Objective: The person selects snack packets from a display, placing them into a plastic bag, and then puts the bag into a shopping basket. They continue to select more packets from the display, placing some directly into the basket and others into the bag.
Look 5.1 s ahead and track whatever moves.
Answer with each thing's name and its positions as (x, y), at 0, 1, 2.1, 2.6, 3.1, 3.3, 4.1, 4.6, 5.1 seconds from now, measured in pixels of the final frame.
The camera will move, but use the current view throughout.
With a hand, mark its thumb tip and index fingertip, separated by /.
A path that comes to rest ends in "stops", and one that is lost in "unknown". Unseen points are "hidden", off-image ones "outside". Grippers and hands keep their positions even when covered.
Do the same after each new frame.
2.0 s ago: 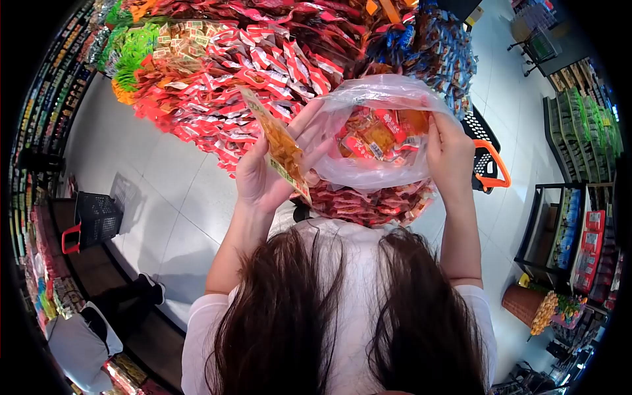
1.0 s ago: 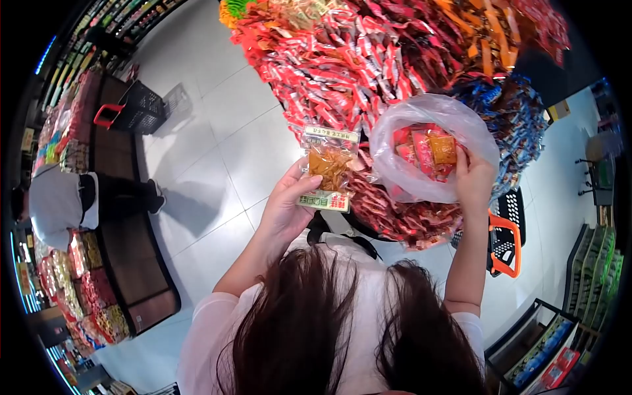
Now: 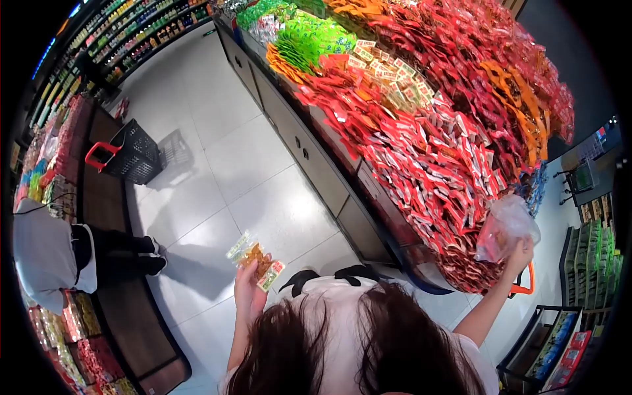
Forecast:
translucent plastic bag: (508, 229) (325, 9) (320, 30) (320, 30) (320, 30) (318, 30) (322, 35) (321, 31) (315, 29)
clear snack packet with pale green ends: (256, 261) (228, 113) (286, 18) (307, 33) (347, 41) (390, 43) (383, 54) hidden hidden
left hand: (255, 263)/(254, 249) (225, 112)/(228, 109) (281, 17)/(288, 15) (300, 35)/(305, 32) (305, 30)/(314, 18) (304, 31)/(314, 21) (309, 32)/(319, 21) (314, 25)/(321, 14) (312, 7)/(312, 8)
right hand: (521, 240)/(527, 234) outside (289, 19)/(300, 19) (305, 32)/(311, 34) (346, 43)/(351, 41) (389, 45)/(396, 43) (385, 53)/(389, 54) (322, 16)/(322, 10) (318, 33)/(320, 29)

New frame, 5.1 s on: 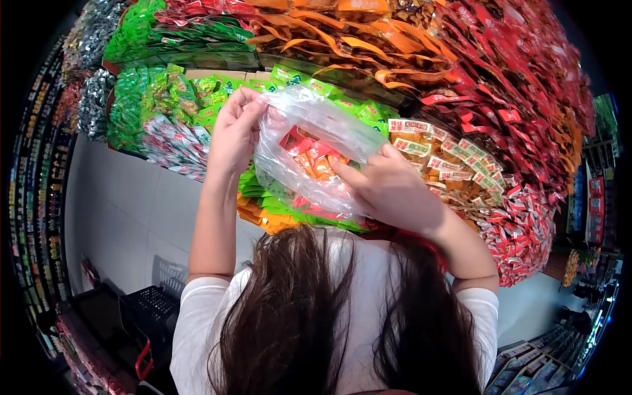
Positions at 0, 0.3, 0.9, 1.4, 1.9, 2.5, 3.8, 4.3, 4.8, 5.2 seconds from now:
translucent plastic bag: (316, 153) (316, 149) (309, 159) (307, 158) (291, 158) stops
red-edged tofu snack packet: hidden hidden (313, 169) (299, 168) (278, 141) (476, 184) (441, 191) (437, 195) (429, 200) (426, 200)
red-edged orange tofu snack packet: hidden hidden hidden hidden hidden (240, 231) (346, 239) (345, 236) stops
left hand: (263, 98)/(263, 97) (278, 128)/(279, 110) (271, 183)/(286, 133) (285, 193)/(284, 144) (255, 162)/(259, 114) (261, 246)/(230, 212) (332, 242)/(337, 225) (333, 236)/(334, 223) stops
right hand: (358, 189)/(345, 168) (336, 190)/(313, 158) (338, 176)/(325, 129) (319, 184)/(315, 130) (293, 154)/(301, 135) (475, 193)/(488, 174) (450, 196)/(453, 189) (445, 200)/(449, 190) (451, 210)/(454, 201) (441, 211)/(445, 205)

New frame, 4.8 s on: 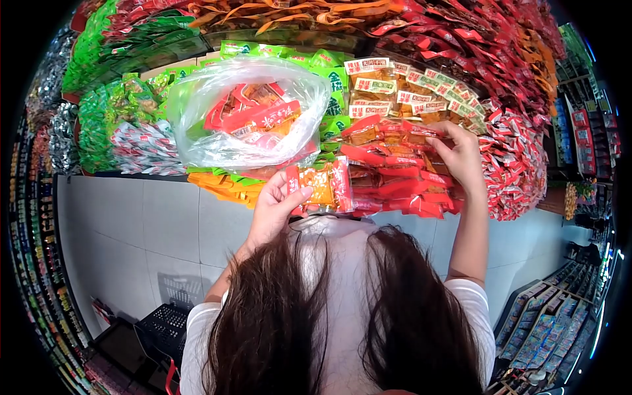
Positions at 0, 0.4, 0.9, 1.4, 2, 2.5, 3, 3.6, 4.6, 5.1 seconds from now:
red-edged orange tofu snack packet: (320, 186) (320, 187) (321, 182) (327, 185) (361, 192) (374, 218) (438, 164) (436, 166) (432, 163) (439, 156)
left hand: (306, 190)/(306, 174) (307, 190)/(306, 173) (310, 190)/(306, 170) (315, 193)/(312, 172) (354, 205)/(348, 173) (359, 228)/(361, 215) (342, 216)/(347, 205) (336, 216)/(339, 205) (325, 209)/(328, 199) (273, 193)/(274, 179)
right hand: (432, 139)/(433, 130) (422, 142)/(424, 135) (407, 143)/(410, 138) (410, 145)/(414, 131) (365, 207)/(362, 161) (385, 225)/(382, 211) (451, 179)/(447, 163) (446, 187)/(437, 155) (443, 169)/(430, 157) (448, 166)/(445, 155)

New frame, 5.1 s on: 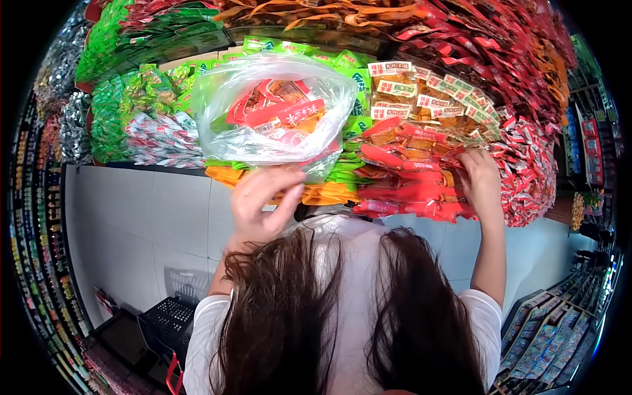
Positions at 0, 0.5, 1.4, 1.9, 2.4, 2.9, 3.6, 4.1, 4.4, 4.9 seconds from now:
translucent plastic bag: (275, 114) (276, 117) (283, 132) (270, 105) (288, 111) stops
red and white narrow snack packet: hidden hidden hidden hidden (299, 97) (287, 80) (344, 132) (511, 170) (540, 176) (518, 157)
left hand: (298, 189)/(300, 175) (263, 172)/(276, 142) (256, 130)/(260, 107) (256, 97)/(270, 49) (290, 92)/(277, 80) (252, 62)/(242, 66) (321, 134)/(318, 108) (340, 166)/(353, 128) (277, 155)/(280, 129) (255, 158)/(256, 138)
right hand: (464, 171)/(462, 159) (354, 137)/(341, 114) (315, 181)/(299, 165) (297, 130)/(292, 120) (323, 129)/(315, 82) (333, 100)/(324, 68) (359, 144)/(358, 128) (512, 184)/(519, 170) (544, 189)/(546, 173) (521, 169)/(522, 155)

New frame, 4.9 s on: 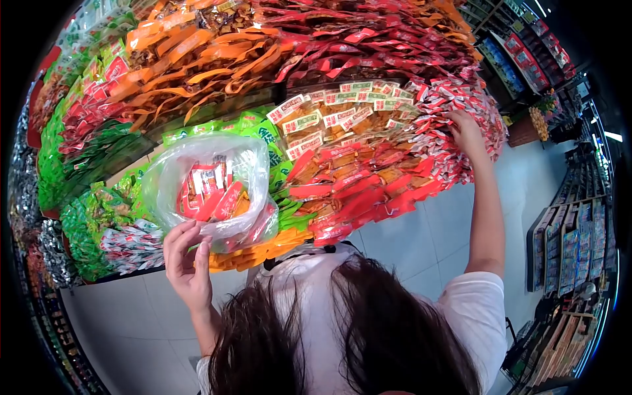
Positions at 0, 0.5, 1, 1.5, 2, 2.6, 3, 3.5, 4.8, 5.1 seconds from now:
translucent plastic bag: (210, 192) (210, 192) (210, 192) (210, 195) (218, 202) (227, 203) (230, 198) (237, 179) stops
red-edged square snack packet: (231, 202) (231, 202) (231, 202) (231, 202) (231, 202) (262, 222) (258, 198) (296, 129) (377, 137) (350, 151)
red and white narrow snack packet: hidden hidden hidden hidden hidden hidden hidden hidden (308, 211) (261, 209)
red-edged brown snack packet: hidden hidden hidden hidden hidden hidden (234, 217) (183, 207) (270, 233) (219, 227)
left hand: (202, 243)/(196, 227) (200, 244)/(194, 228) (199, 243)/(188, 228) (225, 258)/(222, 241) (218, 245)/(195, 223) (231, 219)/(214, 192) (241, 227)/(228, 220) (177, 205)/(170, 197) (249, 218)/(264, 201) (215, 222)/(229, 203)
right hand: (452, 127)/(447, 115) (453, 118)/(452, 110) (448, 119)/(447, 116) (243, 210)/(216, 194) (242, 216)/(204, 188) (271, 216)/(260, 212) (272, 204)/(260, 195) (306, 142)/(300, 128) (386, 147)/(384, 130) (370, 154)/(361, 142)

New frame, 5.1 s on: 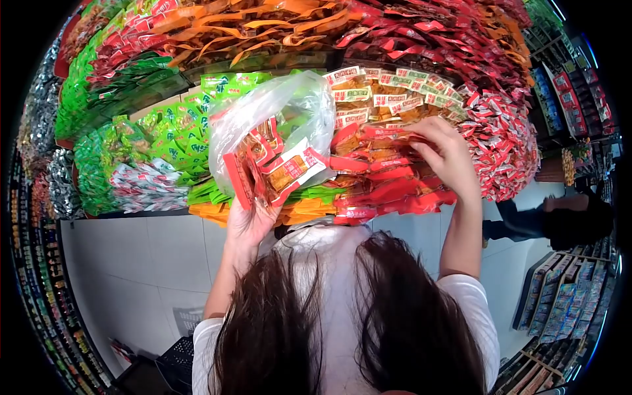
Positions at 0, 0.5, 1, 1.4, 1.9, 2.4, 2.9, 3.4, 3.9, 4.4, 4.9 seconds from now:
red and white narrow snack packet: (292, 171) (296, 179) (296, 177) (297, 181) (305, 185) (308, 190) (330, 191) (523, 130) (501, 134) (499, 106) (409, 154)
red-edged brown snack packet: (244, 180) (250, 186) (249, 178) (251, 180) (255, 184) (258, 190) (279, 194) (285, 190) (281, 189) (284, 187) (347, 195)
left hand: (241, 173)/(260, 157) (244, 183)/(258, 172) (246, 181)/(259, 171) (248, 184)/(262, 173) (253, 185)/(266, 177) (246, 187)/(266, 175) (261, 191)/(280, 174) (265, 184)/(282, 172) (262, 184)/(279, 173) (262, 181)/(281, 170) (343, 189)/(355, 174)
right hand: (418, 143)/(412, 128) (397, 149)/(397, 145) (404, 145)/(407, 142) (407, 143)/(407, 136) (396, 150)/(399, 146) (395, 150)/(385, 130) (341, 196)/(341, 177) (526, 131)/(529, 122) (509, 131)/(504, 119) (507, 102)/(509, 90) (423, 137)/(408, 118)

